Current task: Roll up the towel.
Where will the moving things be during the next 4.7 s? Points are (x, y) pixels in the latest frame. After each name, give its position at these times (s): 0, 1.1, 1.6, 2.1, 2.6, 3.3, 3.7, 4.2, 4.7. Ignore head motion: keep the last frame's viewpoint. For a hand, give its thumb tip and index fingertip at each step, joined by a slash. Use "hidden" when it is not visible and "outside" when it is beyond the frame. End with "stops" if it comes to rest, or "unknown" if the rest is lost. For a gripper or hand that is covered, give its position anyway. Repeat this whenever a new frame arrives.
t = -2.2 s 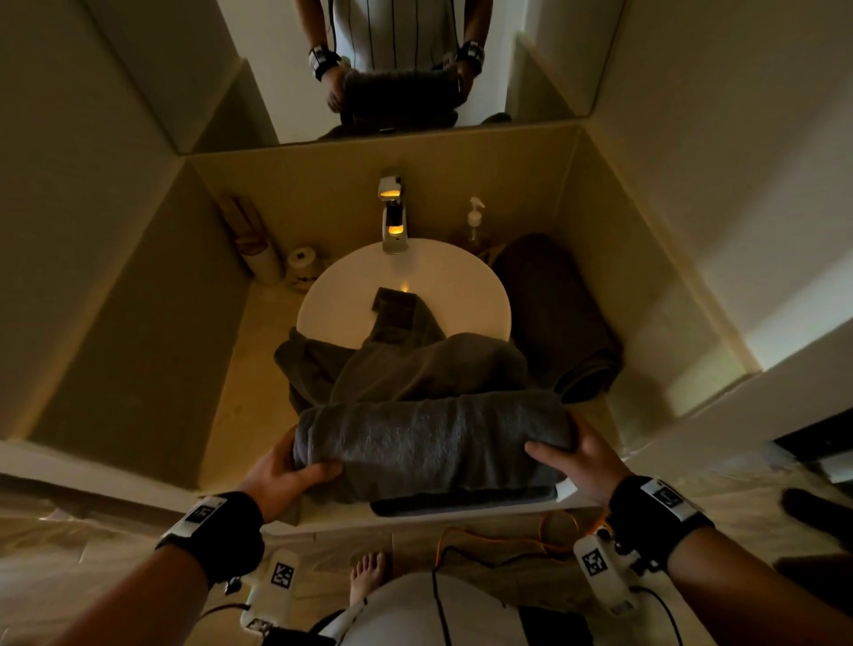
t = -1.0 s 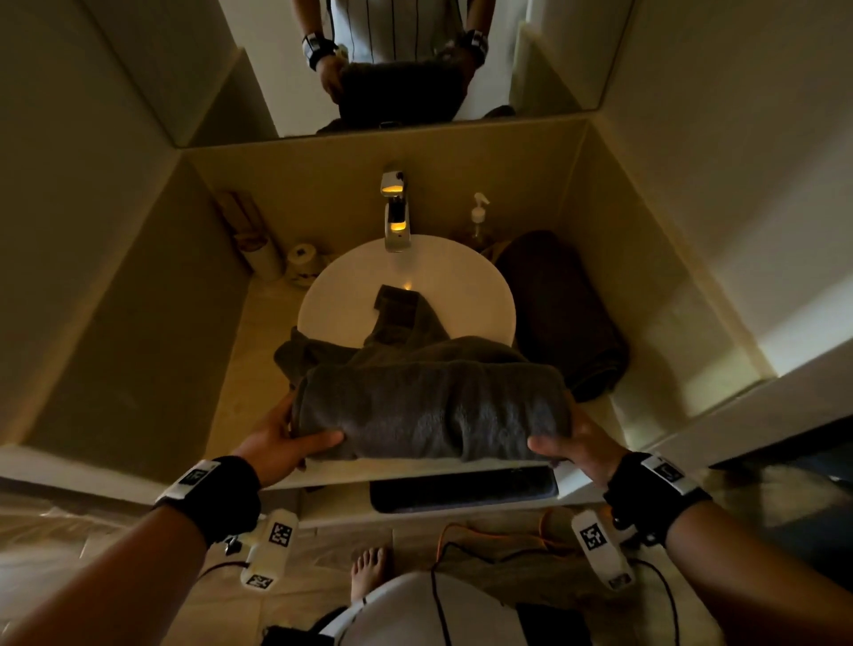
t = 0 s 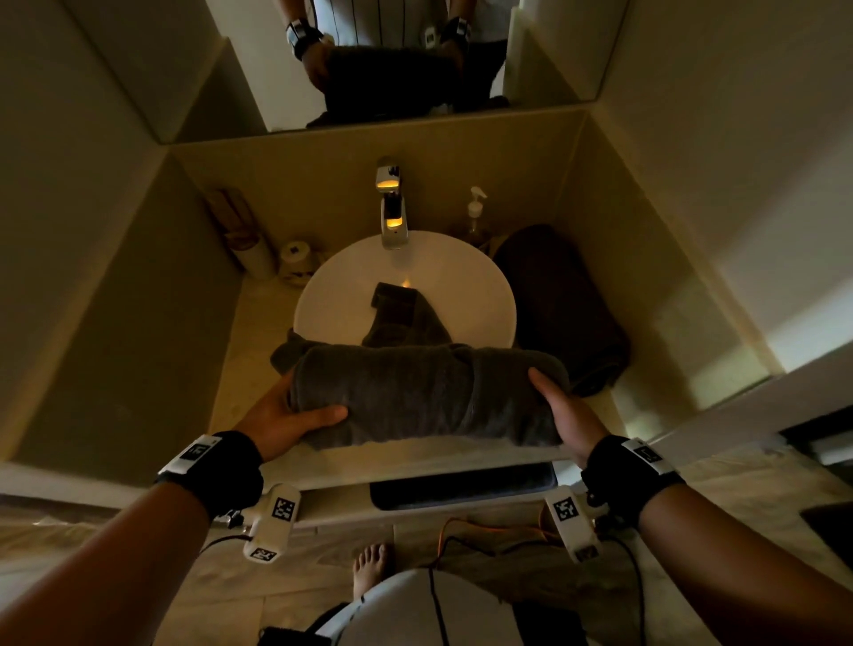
large dark gray bath towel: (426, 394) (417, 375) (422, 350) (438, 336) (469, 308) (409, 359) (400, 397) (402, 386) (401, 385)
left hand: (348, 414)/(333, 357) (336, 398)/(328, 352) (329, 347)/(334, 319) (337, 318)/(358, 295) (372, 263)/(388, 251) (305, 369)/(317, 326) (298, 382)/(310, 354) (325, 396)/(299, 330) (324, 390)/(300, 330)
right hand: (531, 370)/(527, 374) (490, 384)/(504, 355) (512, 356)/(517, 334) (531, 352)/(550, 319) (564, 345)/(589, 318) (486, 416)/(524, 360) (482, 405)/(495, 381) (487, 378)/(502, 366) (499, 403)/(530, 394)

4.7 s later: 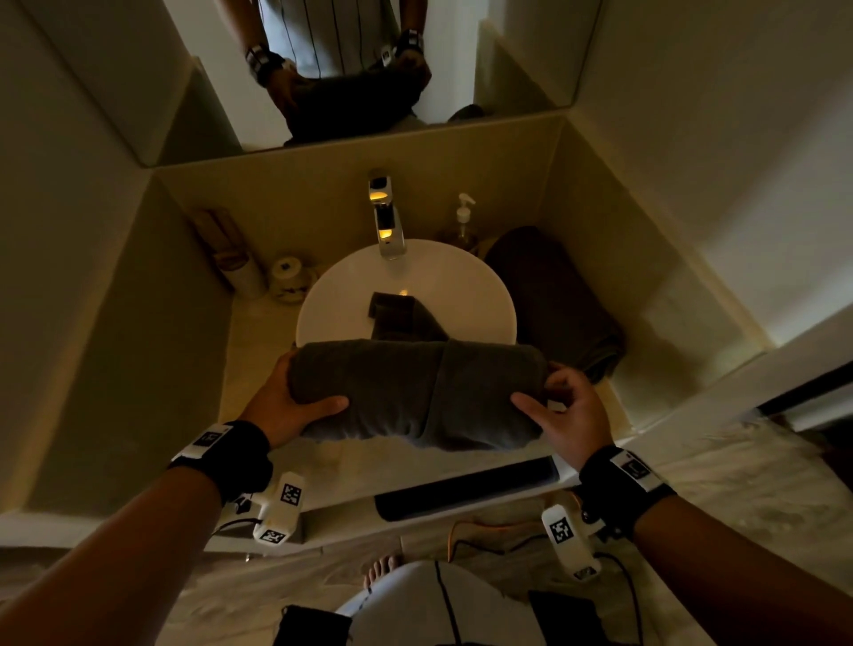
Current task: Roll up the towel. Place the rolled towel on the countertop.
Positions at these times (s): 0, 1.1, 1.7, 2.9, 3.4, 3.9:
large dark gray bath towel: (418, 392) (424, 391) (425, 391) (493, 317) (589, 235) (591, 213)
left hand: (348, 403)/(309, 345) (346, 417)/(315, 341) (335, 456)/(310, 334) (404, 325)/(380, 250) (491, 205)/(477, 186) (519, 161)/(522, 181)
right hand: (515, 400)/(542, 389) (514, 445)/(529, 344) (511, 431)/(511, 362) (576, 348)/(584, 326) (623, 302)/(669, 272) (612, 277)/(654, 253)

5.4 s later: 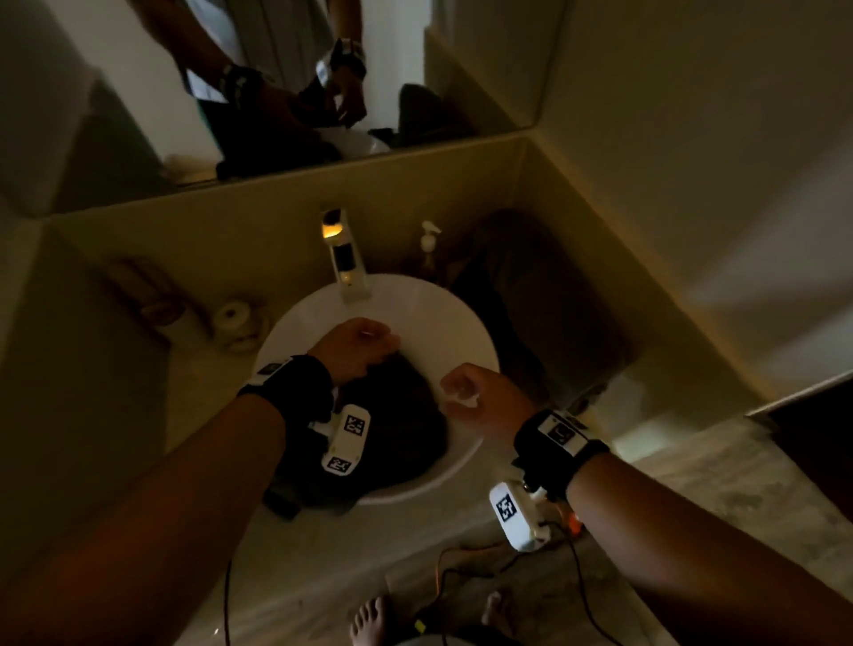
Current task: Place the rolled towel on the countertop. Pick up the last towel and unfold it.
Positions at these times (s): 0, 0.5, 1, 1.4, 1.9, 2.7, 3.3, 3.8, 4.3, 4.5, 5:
small dark gray hand towel: (386, 433) (359, 421) (344, 431) (344, 432) (380, 429) (366, 431) (350, 334) (272, 110) outside (196, 7) (376, 550)
left hand: (395, 345)/(386, 339) (346, 491)/(334, 450) (307, 450)/(305, 420) (330, 419)/(321, 350) (359, 356)/(338, 336) (325, 393)/(361, 295) (238, 294)/(232, 290) unknown
right hand: (438, 411)/(441, 391) (393, 430)/(397, 417) (382, 428)/(384, 390) (349, 370)/(346, 358) (399, 448)/(395, 361) (340, 334)/(331, 335) (368, 80)/(384, 152) unknown

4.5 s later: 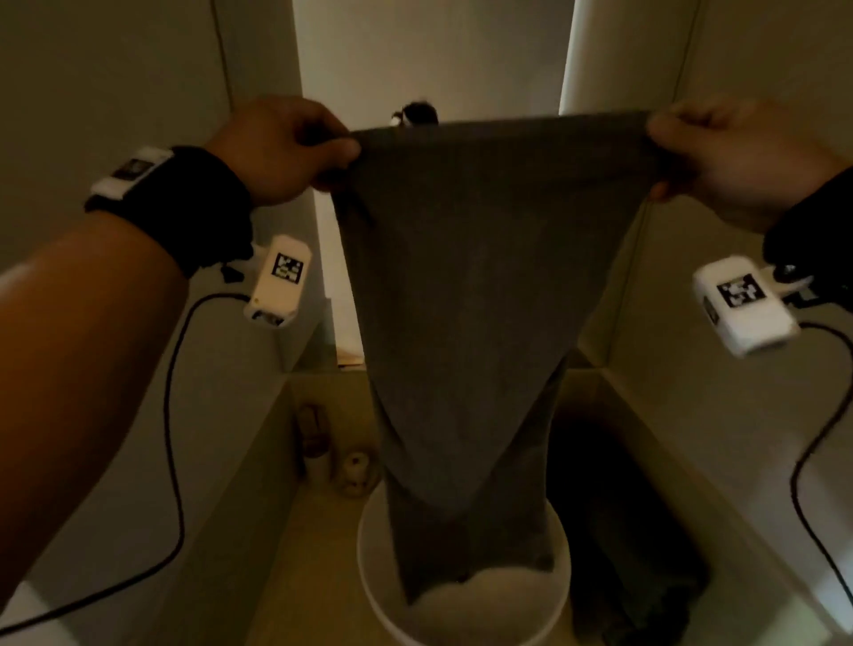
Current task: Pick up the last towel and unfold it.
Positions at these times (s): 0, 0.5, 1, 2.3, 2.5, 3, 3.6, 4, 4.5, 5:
small dark gray hand towel: (473, 340) (459, 622) outside outside outside outside outside outside outside outside
left hand: (356, 143)/(354, 146) (354, 622)/(347, 626) outside outside outside outside outside outside outside outside
right hand: (645, 122)/(635, 141) (587, 628)/(574, 631) outside outside outside outside outside outside outside outside

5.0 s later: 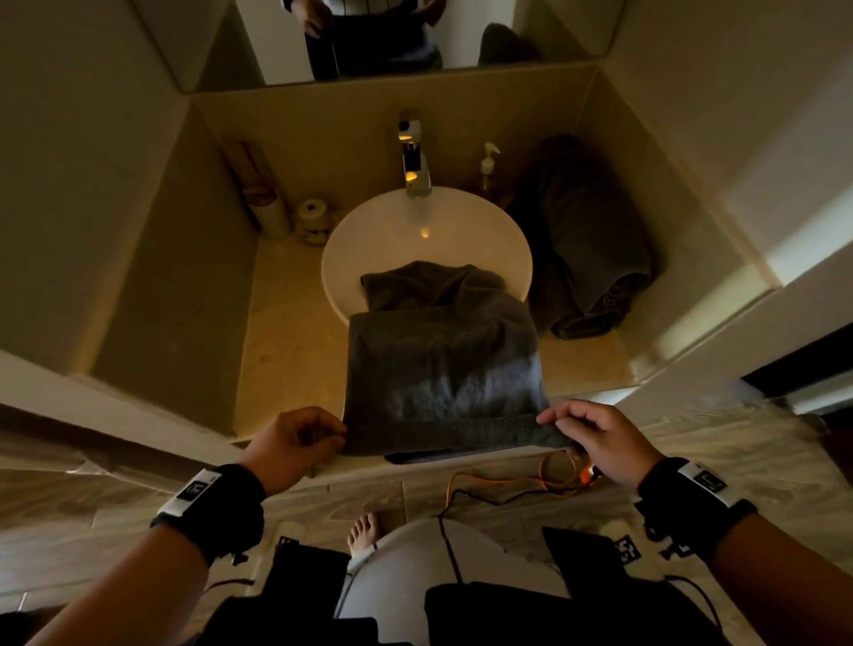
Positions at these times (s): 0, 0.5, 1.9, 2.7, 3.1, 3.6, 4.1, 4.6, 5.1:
left hand: (342, 444)/(345, 437) (344, 455)/(344, 444) (343, 434)/(342, 432) (358, 416)/(359, 397) (349, 426)/(352, 428) (346, 415)/(348, 409) (370, 445)/(367, 429) (363, 418)/(369, 410) (380, 456)/(378, 424)
right hand: (555, 421)/(541, 427) (545, 452)/(533, 419) (547, 406)/(542, 400) (554, 404)/(543, 382) (554, 402)/(549, 397) (554, 390)/(542, 391) (552, 420)/(545, 399) (555, 393)/(546, 394) (541, 404)/(542, 398)

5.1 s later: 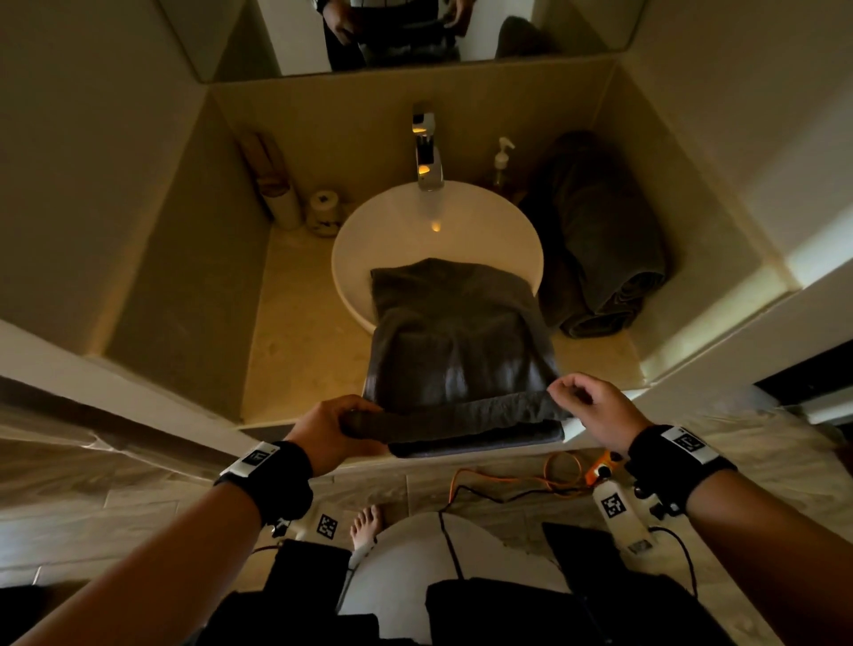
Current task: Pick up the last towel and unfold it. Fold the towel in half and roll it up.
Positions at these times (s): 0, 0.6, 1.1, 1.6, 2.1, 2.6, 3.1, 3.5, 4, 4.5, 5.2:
small dark gray hand towel: (460, 353) (458, 345) (469, 344) (467, 356) (469, 360) (464, 360) (462, 365) (459, 360) (460, 361) (466, 322) (455, 61)
left hand: (383, 447)/(383, 415) (368, 402)/(365, 411) (376, 402)/(379, 396) (390, 448)/(379, 426) (390, 431)/(386, 422) (376, 424)/(377, 414) (383, 441)/(378, 434) (370, 414)/(378, 406) (383, 428)/(379, 410) (359, 331)/(364, 324) (275, 1)/outside
right hand: (547, 402)/(548, 396) (554, 401)/(551, 394) (566, 374)/(563, 377) (574, 378)/(565, 380) (568, 407)/(564, 388) (567, 406)/(557, 390) (557, 417)/(557, 403) (559, 392)/(551, 383) (552, 402)/(545, 377) (565, 306)/(552, 277) (615, 2)/outside

